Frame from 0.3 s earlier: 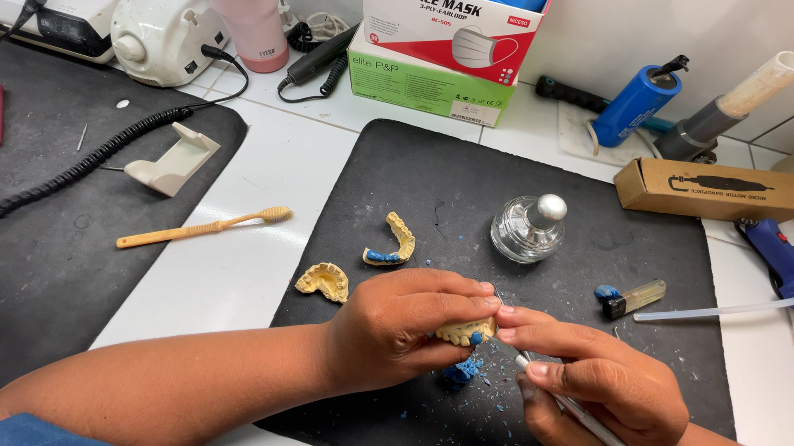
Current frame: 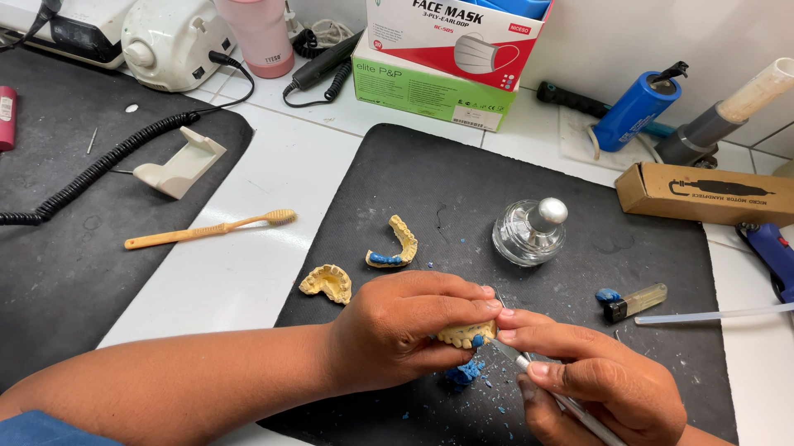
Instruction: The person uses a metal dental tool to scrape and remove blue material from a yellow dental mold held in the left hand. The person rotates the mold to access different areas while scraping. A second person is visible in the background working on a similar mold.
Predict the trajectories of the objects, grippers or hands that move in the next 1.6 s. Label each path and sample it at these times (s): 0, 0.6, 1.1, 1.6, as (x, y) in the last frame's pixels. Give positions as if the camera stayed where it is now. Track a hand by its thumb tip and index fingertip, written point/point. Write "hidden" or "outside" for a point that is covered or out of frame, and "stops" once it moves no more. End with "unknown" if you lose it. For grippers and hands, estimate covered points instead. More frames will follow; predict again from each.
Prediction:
right hand: (524, 382)/(531, 371) (526, 374)/(542, 365) (517, 375)/(532, 359) (503, 376)/(531, 379)

